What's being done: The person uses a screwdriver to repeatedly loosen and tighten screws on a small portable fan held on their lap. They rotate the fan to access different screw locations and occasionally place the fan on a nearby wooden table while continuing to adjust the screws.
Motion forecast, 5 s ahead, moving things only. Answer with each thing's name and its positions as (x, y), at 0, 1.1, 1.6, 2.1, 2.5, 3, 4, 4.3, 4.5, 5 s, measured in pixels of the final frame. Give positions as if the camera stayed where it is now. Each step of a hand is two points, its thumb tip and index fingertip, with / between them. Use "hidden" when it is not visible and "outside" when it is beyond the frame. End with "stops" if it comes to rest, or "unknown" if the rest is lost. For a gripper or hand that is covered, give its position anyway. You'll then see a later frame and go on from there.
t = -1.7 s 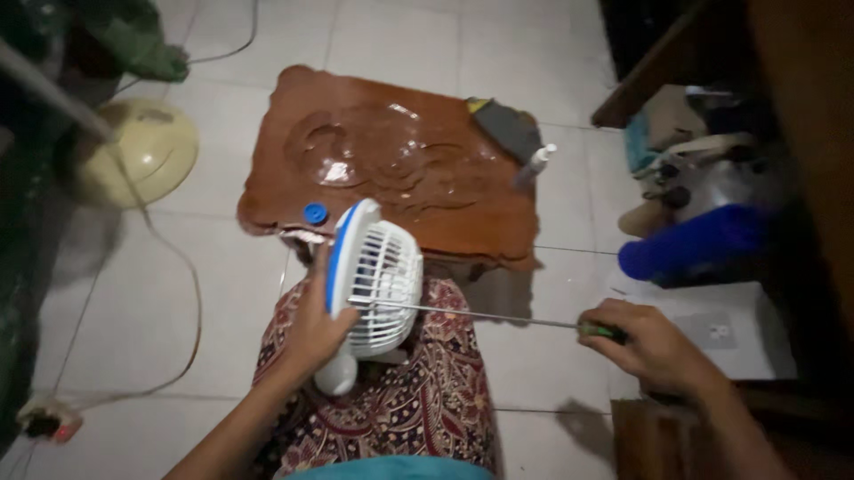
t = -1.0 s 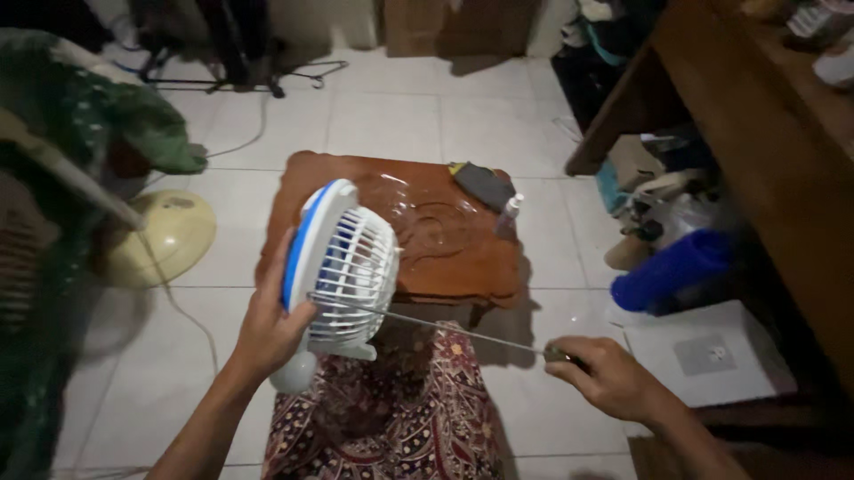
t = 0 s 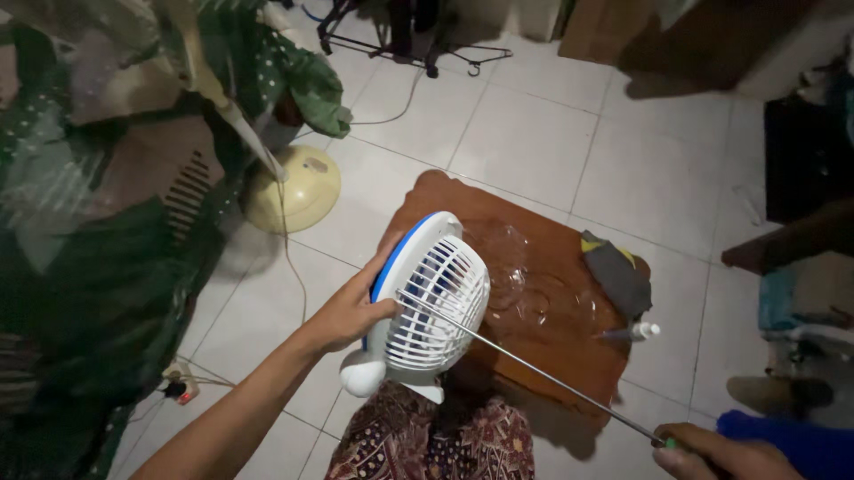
small white and blue portable fan: (427, 299) (403, 285) (406, 265) (391, 267) (398, 272) (422, 281) (453, 293) (459, 280) (411, 287) (432, 313)
long screwdriver with green handle: (550, 377) (602, 367) (627, 342) (647, 347) (632, 345) (668, 331) (684, 313) (673, 318) (734, 275) (587, 196)
left hand: (392, 315)/(401, 235) (351, 285)/(356, 159) (334, 281)/(338, 136) (327, 288)/(330, 139) (328, 296)/(315, 141) (351, 311)/(338, 160) (377, 322)/(358, 179) (382, 313)/(361, 176) (347, 316)/(317, 184) (322, 375)/(310, 237)
right hand: (663, 449)/(667, 442) (803, 468)/(793, 459) outside outside outside outside outside outside outside (661, 333)/(644, 325)

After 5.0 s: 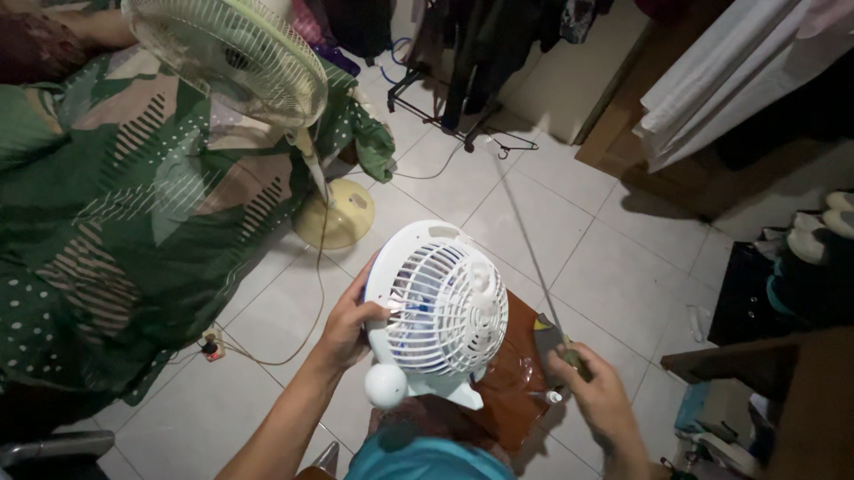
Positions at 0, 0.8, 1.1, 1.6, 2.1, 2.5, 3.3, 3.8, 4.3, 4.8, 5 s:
small white and blue portable fan: (436, 307) (438, 320) (445, 332) (430, 340) (398, 307) (388, 300) (389, 302) (384, 292) (385, 294) (391, 292) (392, 287)
long screwdriver with green handle: (539, 272) (552, 275) (574, 283) (544, 266) (541, 368) (498, 347) (502, 343) (504, 333) (501, 336) (506, 340) (502, 325)
left hand: (382, 317)/(389, 252) (370, 347)/(393, 281) (385, 345)/(401, 306) (373, 306)/(390, 292) (358, 293)/(355, 260) (354, 288)/(345, 254) (363, 292)/(348, 256) (365, 293)/(349, 250) (366, 293)/(351, 253) (369, 294)/(356, 253) (370, 287)/(355, 247)
right hand: (552, 357)/(548, 352) (512, 360)/(509, 338) (523, 357)/(522, 361) (500, 368)/(504, 343) (565, 416)/(591, 420) (580, 421)/(601, 421) (586, 417)/(601, 411) (585, 394)/(589, 363) (584, 394)/(596, 391) (583, 406)/(586, 393) (593, 391)/(601, 358)

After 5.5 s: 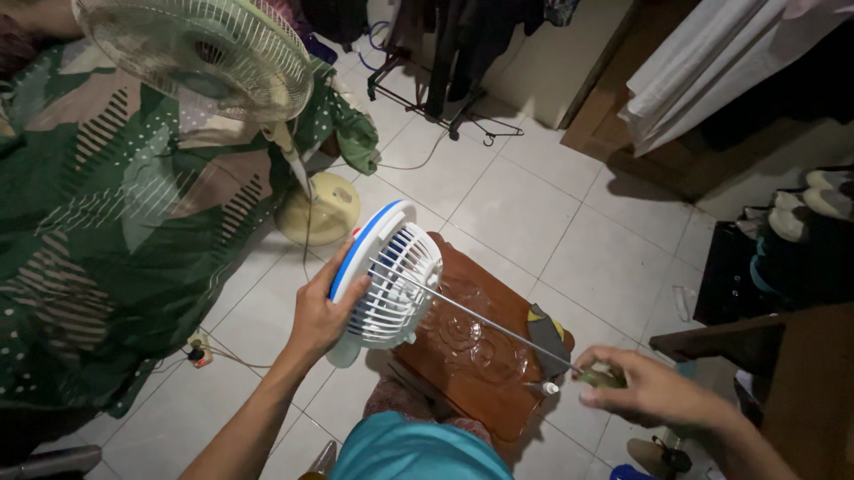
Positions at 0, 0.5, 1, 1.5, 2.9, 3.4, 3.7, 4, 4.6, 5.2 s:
small white and blue portable fan: (387, 277) (389, 275) (388, 279) (412, 291) (432, 321) (427, 312) (407, 291) (389, 295) stops
long screwdriver with green handle: (496, 325) (501, 323) (515, 315) (518, 250) (511, 242) (477, 223) (526, 335) (497, 339) (515, 345) (511, 342)
left hand: (366, 280)/(350, 238) (369, 275)/(353, 237) (366, 274)/(352, 236) (380, 290)/(365, 255) (405, 307)/(410, 300) (398, 301)/(389, 263) (375, 294)/(361, 265) (357, 303)/(344, 272) (360, 309)/(344, 267) (366, 313)/(347, 257)
right hand: (581, 395)/(580, 386) (583, 380)/(595, 384) (599, 368)/(608, 379) (518, 344)/(513, 340) (489, 324)/(486, 323) (486, 317)/(488, 290) (547, 383)/(559, 367) (587, 409)/(596, 387) (608, 411)/(613, 381) (603, 408)/(606, 378)

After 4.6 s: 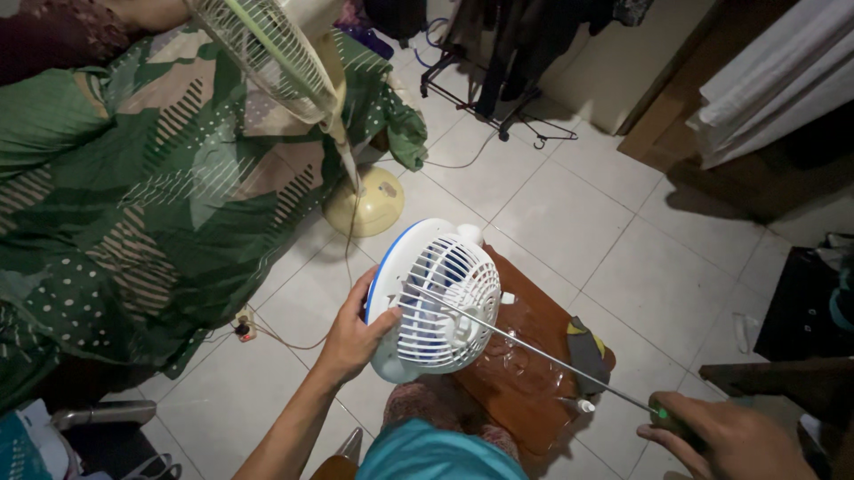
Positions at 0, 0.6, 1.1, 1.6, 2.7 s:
long screwdriver with green handle: (554, 360) (550, 356) (553, 341) (545, 337) (524, 335)
left hand: (399, 311)/(386, 266) (405, 315)/(390, 257) (410, 318)/(398, 261) (402, 315)/(392, 259) (397, 303)/(388, 247)
right hand: (653, 441)/(660, 409) (648, 437)/(652, 406) (653, 409)/(653, 390) (659, 395)/(662, 368) (620, 399)/(624, 382)

